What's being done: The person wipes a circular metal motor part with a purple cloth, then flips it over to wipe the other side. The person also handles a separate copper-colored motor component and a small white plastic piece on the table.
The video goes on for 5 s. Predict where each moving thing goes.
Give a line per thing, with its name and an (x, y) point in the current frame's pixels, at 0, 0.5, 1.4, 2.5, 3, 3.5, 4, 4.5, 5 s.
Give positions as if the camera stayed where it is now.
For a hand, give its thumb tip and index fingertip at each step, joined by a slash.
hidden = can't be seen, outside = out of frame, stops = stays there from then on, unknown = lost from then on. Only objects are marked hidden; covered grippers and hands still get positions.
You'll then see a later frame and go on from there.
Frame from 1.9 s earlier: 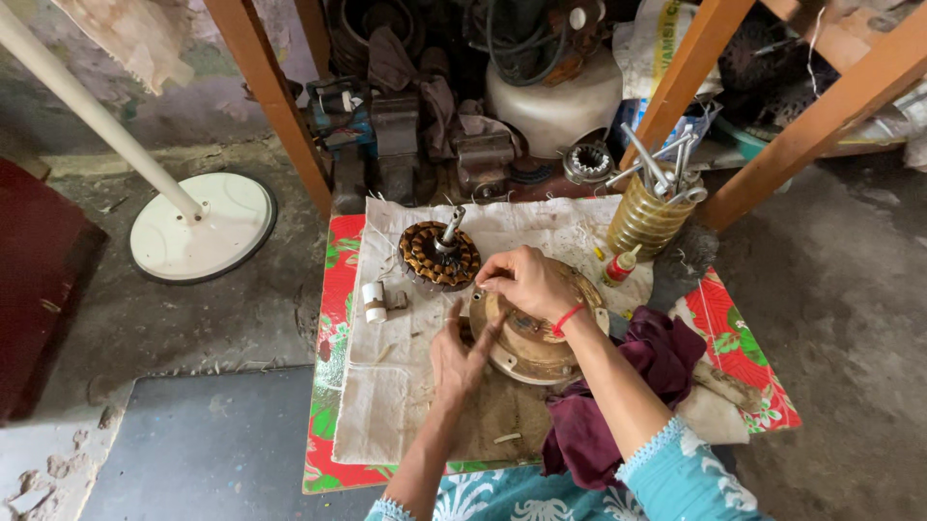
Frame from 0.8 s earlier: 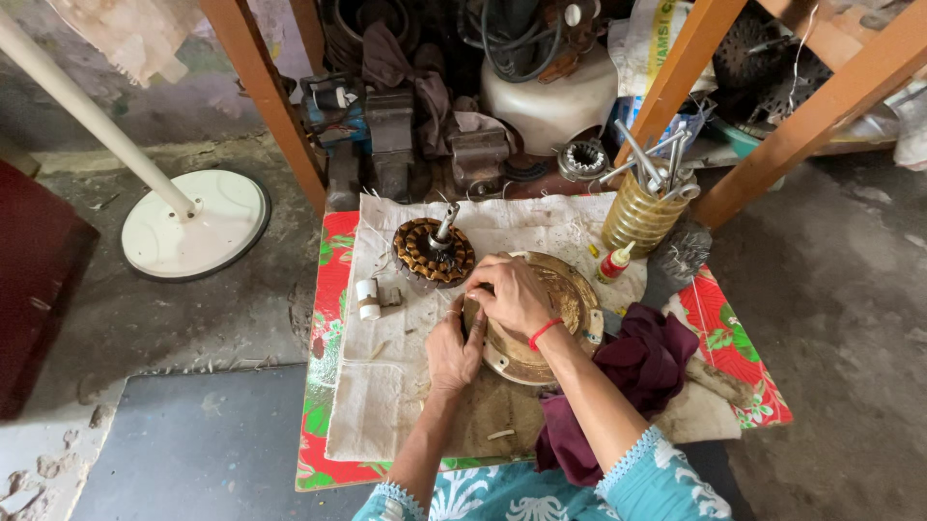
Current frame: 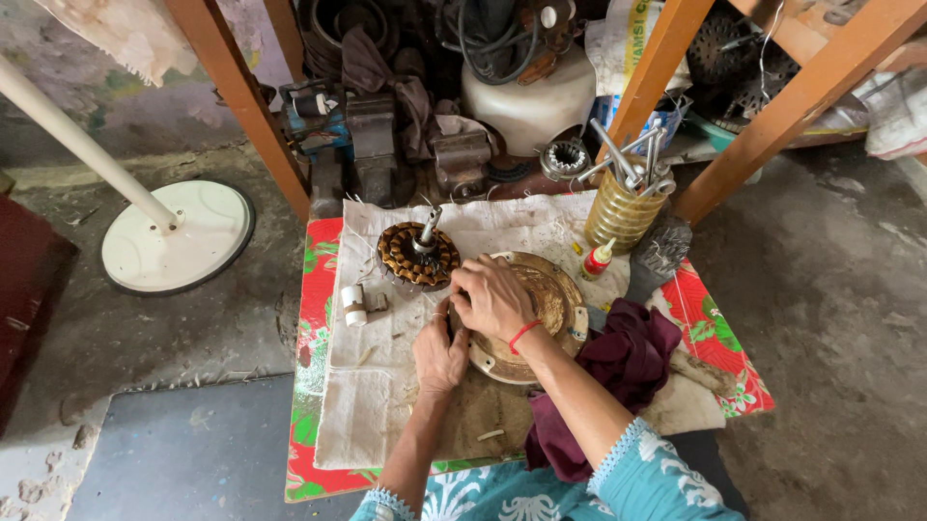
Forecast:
left hand: (463, 327)/(449, 297) (465, 322)/(450, 296) (455, 319)/(451, 296) (456, 319)/(453, 301) (455, 320)/(453, 298) (454, 321)/(451, 294) (454, 322)/(452, 296) (454, 319)/(452, 295) (460, 307)/(452, 295)
right hand: (456, 297)/(465, 292) (457, 296)/(468, 294) (458, 295)/(469, 293) (451, 295)/(469, 293) (455, 296)/(467, 292) (458, 296)/(469, 295) (457, 296)/(468, 292) (505, 253)/(504, 249) (570, 276)/(559, 263)

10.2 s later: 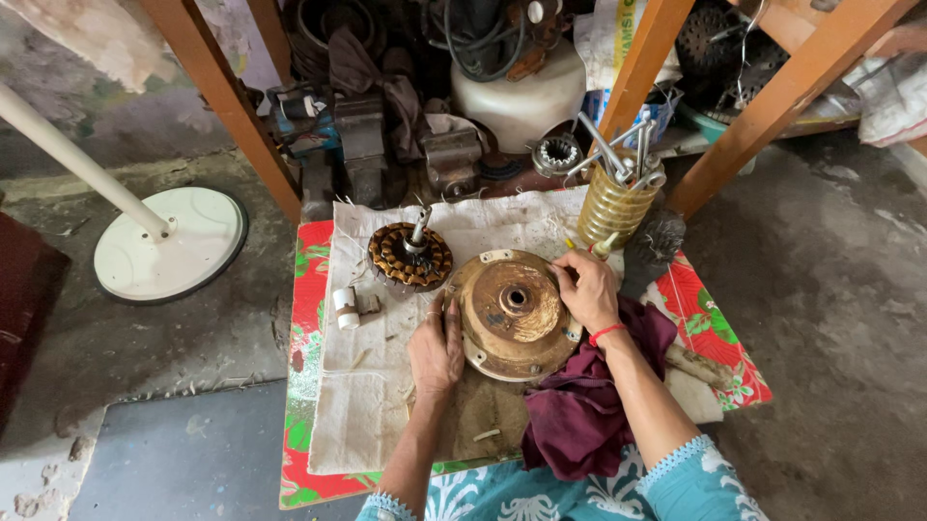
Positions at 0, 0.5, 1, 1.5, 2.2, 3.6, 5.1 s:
round rusty metal motor cover: (516, 314) (516, 314) (515, 313) (518, 314) (514, 313) (515, 270) (516, 268)
small red oil bottle with nozzle: (600, 250) (600, 250) (600, 250) (600, 250) (625, 248) stops
left hand: (452, 303)/(444, 289) (452, 304)/(444, 289) (452, 304)/(445, 291) (453, 306)/(446, 293) (487, 312)/(447, 329) (507, 301)/(508, 322) (485, 291)/(456, 307)
right hand: (554, 266)/(557, 264) (554, 265)/(556, 261) (554, 268)/(562, 263) (555, 268)/(569, 273) (607, 257)/(630, 250) (569, 290)/(572, 284) (567, 291)/(571, 285)

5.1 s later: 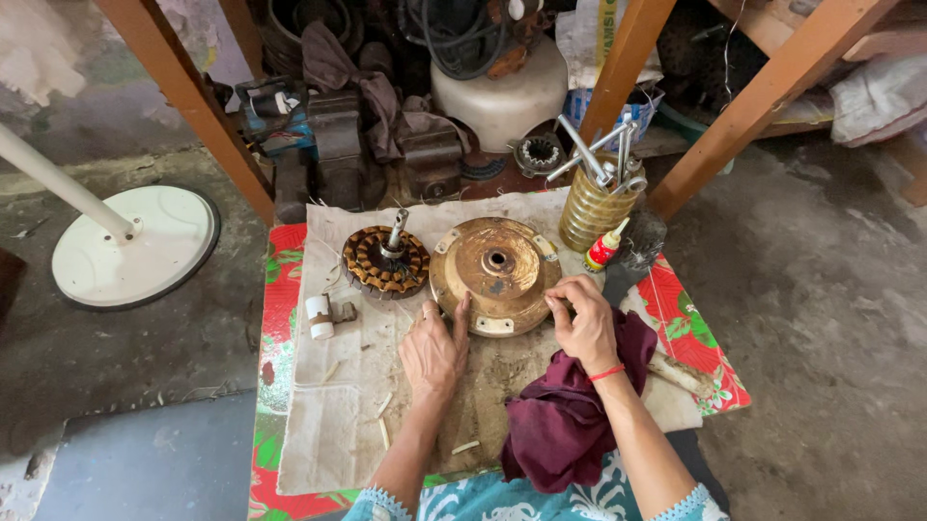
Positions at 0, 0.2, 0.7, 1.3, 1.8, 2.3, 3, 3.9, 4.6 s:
left hand: (464, 300)/(435, 316) (465, 300)/(436, 316) (465, 300)/(437, 316) (465, 300)/(437, 314) (465, 298)/(437, 314) (465, 298)/(438, 316) (466, 302)/(435, 315) (465, 301)/(438, 318) (350, 313)/(322, 293)

